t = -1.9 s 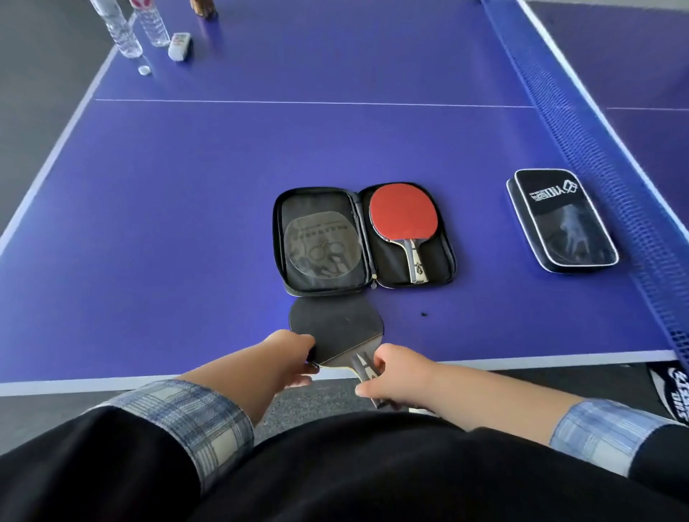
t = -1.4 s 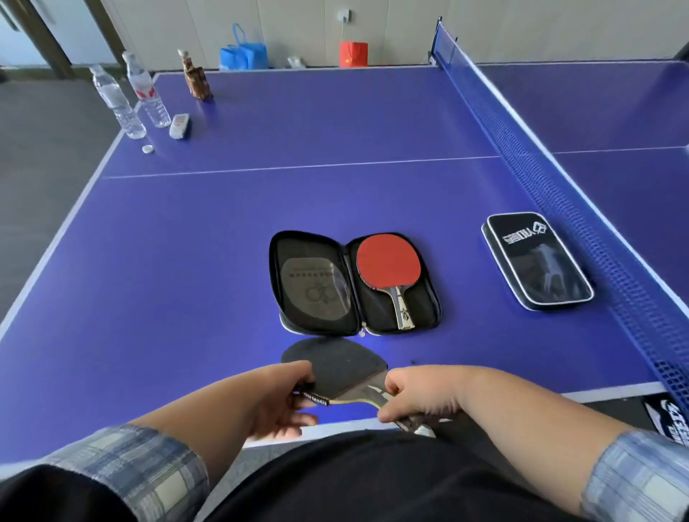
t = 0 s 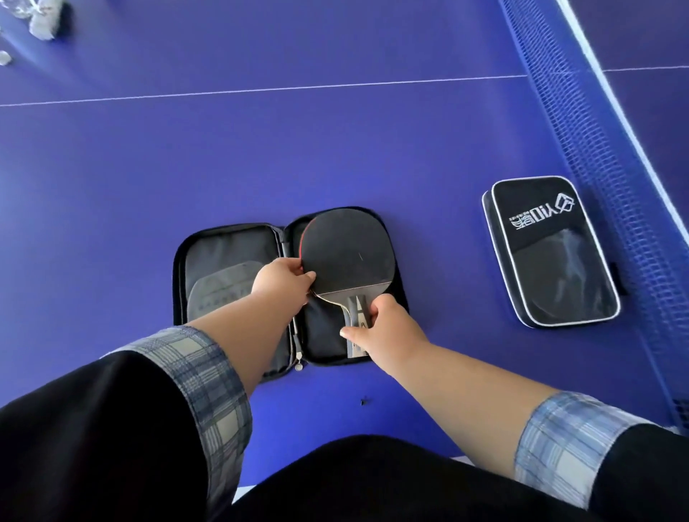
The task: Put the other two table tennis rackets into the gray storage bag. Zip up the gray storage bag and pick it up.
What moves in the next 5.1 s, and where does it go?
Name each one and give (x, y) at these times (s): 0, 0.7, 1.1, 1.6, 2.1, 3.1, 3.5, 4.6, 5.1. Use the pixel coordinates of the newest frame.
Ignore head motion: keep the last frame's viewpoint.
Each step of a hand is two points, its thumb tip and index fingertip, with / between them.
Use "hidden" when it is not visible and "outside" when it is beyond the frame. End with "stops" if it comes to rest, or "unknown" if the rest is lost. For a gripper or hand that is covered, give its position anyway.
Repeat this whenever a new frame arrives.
gray zippered storage bag: (289, 288) (289, 294) (281, 299) (311, 285) (349, 282) (339, 262) (331, 263) (338, 292) (328, 292)
left hand: (312, 272)/(312, 266) (185, 310)/(164, 296) (180, 348)/(182, 339) (328, 309)/(325, 297) (307, 358)/(305, 333) (268, 328)/(278, 324) (272, 335)/(280, 342) (247, 312)/(258, 311) (259, 327)/(266, 328)
right hand: (342, 327)/(370, 315) (316, 310)/(343, 285) (252, 363)/(267, 321) (309, 340)/(310, 332) (405, 323)/(401, 327) (289, 350)/(265, 300) (276, 331)/(263, 286) (260, 279)/(275, 277) (273, 234)/(294, 244)

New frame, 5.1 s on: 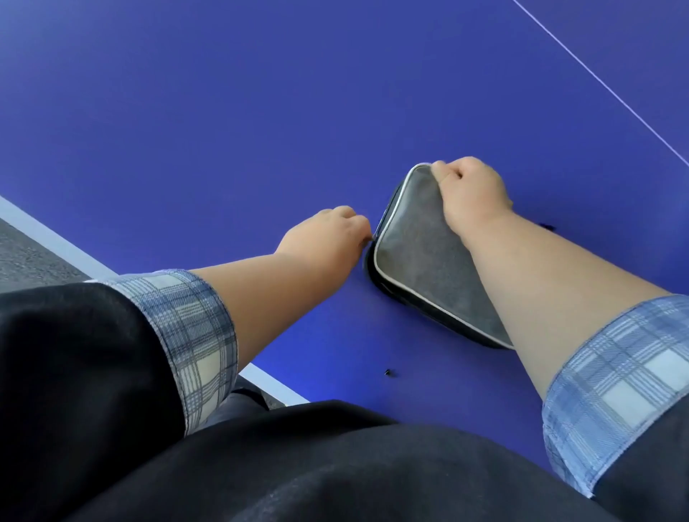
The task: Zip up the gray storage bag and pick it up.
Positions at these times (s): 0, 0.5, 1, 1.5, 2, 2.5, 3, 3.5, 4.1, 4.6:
gray zippered storage bag: (447, 258) (447, 271) (448, 269) (404, 291) (443, 269) (437, 262) (437, 268) (512, 354) outside (660, 403)
left hand: (358, 234)/(359, 239) (345, 222)/(352, 226) (369, 195)/(373, 201) (357, 216)/(367, 222) (329, 214)/(334, 222) (328, 253)/(332, 258) (353, 235)/(345, 209) (418, 276)/(452, 247) outside outside
right hand: (440, 161)/(446, 187) (366, 228)/(366, 197) (423, 146)/(435, 173) (393, 195)/(388, 198) (459, 198)/(462, 214) (484, 204)/(483, 231) (515, 287)/(512, 296) (589, 447)/(555, 420) (685, 510)/(657, 488) (666, 470)/(609, 464)

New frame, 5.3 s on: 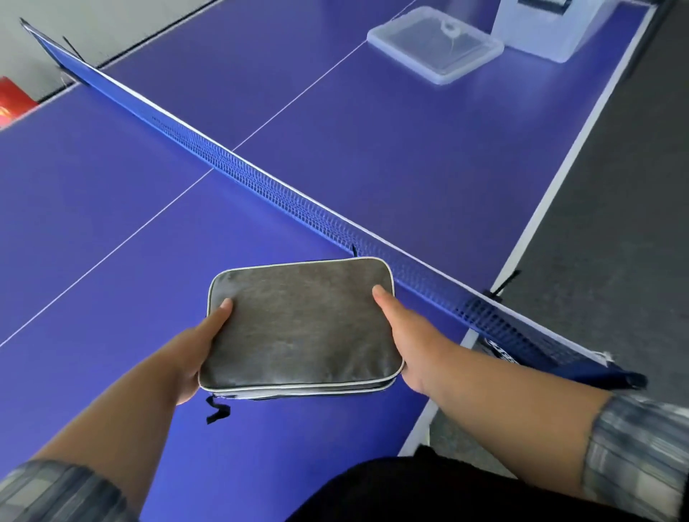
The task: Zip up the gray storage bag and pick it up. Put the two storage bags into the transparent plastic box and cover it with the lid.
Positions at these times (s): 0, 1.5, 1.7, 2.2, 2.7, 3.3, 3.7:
gray zippered storage bag: (300, 325) outside outside outside outside outside (554, 6)
black storage bag with white logo: (307, 394) outside outside outside outside (561, 42) (556, 58)
left hand: (237, 305)/(242, 332) outside outside outside outside (533, 4)/(522, 18) (533, 18)/(522, 38)
right hand: (370, 286)/(363, 310) outside outside outside outside outside outside

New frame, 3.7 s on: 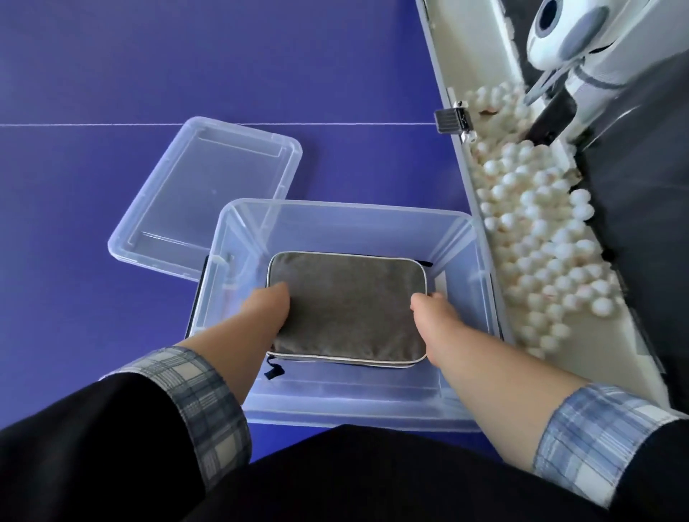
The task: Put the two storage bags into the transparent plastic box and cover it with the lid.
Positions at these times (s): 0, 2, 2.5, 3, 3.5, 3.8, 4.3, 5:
transparent plastic box lid: (207, 197) (152, 173) (160, 178) (145, 182) (144, 203) (212, 218) (350, 288) (347, 289)
left hand: (280, 293)/(273, 299) (129, 243)/(107, 268) (104, 247)/(93, 258) (71, 251)/(68, 253) (12, 294)/(35, 276) (44, 301)/(60, 271) (189, 335)/(211, 325) (194, 342)/(189, 309)
right hand: (414, 301)/(409, 298) (183, 260)/(183, 259) unknown

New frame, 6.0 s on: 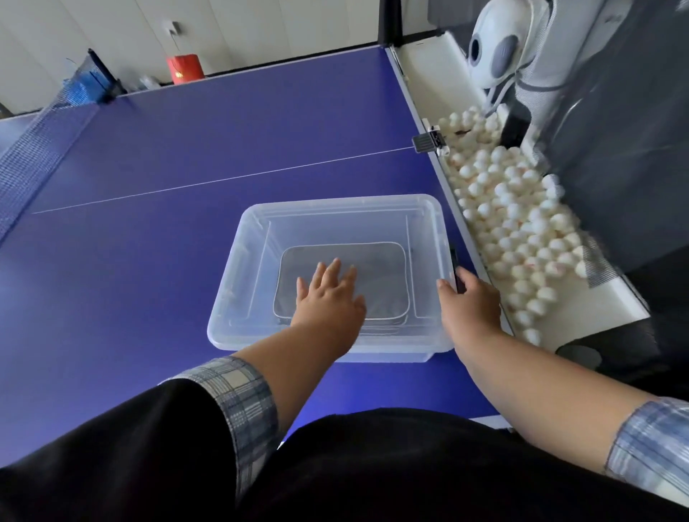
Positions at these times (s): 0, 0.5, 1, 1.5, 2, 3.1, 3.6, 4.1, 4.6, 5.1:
transparent plastic box lid: (336, 273) (327, 275) (320, 274) (320, 275) (318, 276) (334, 272) (323, 268) (330, 269) stops
left hand: (358, 292)/(350, 261) (427, 286)/(430, 257) (419, 283)/(417, 253) (416, 298)/(421, 257) (418, 298)/(428, 262) (229, 286)/(221, 292) (237, 285)/(231, 287) (236, 292)/(236, 277) (219, 305)/(222, 290) (234, 333)/(221, 316)
right hand: (441, 277)/(455, 268) (438, 283)/(442, 271) (426, 267)/(454, 264) (429, 271)/(462, 255) (426, 275)/(457, 249) (238, 281)/(243, 256) (227, 275)/(247, 249) (226, 276)/(248, 245) (338, 344)/(352, 298) (434, 322)/(394, 288)

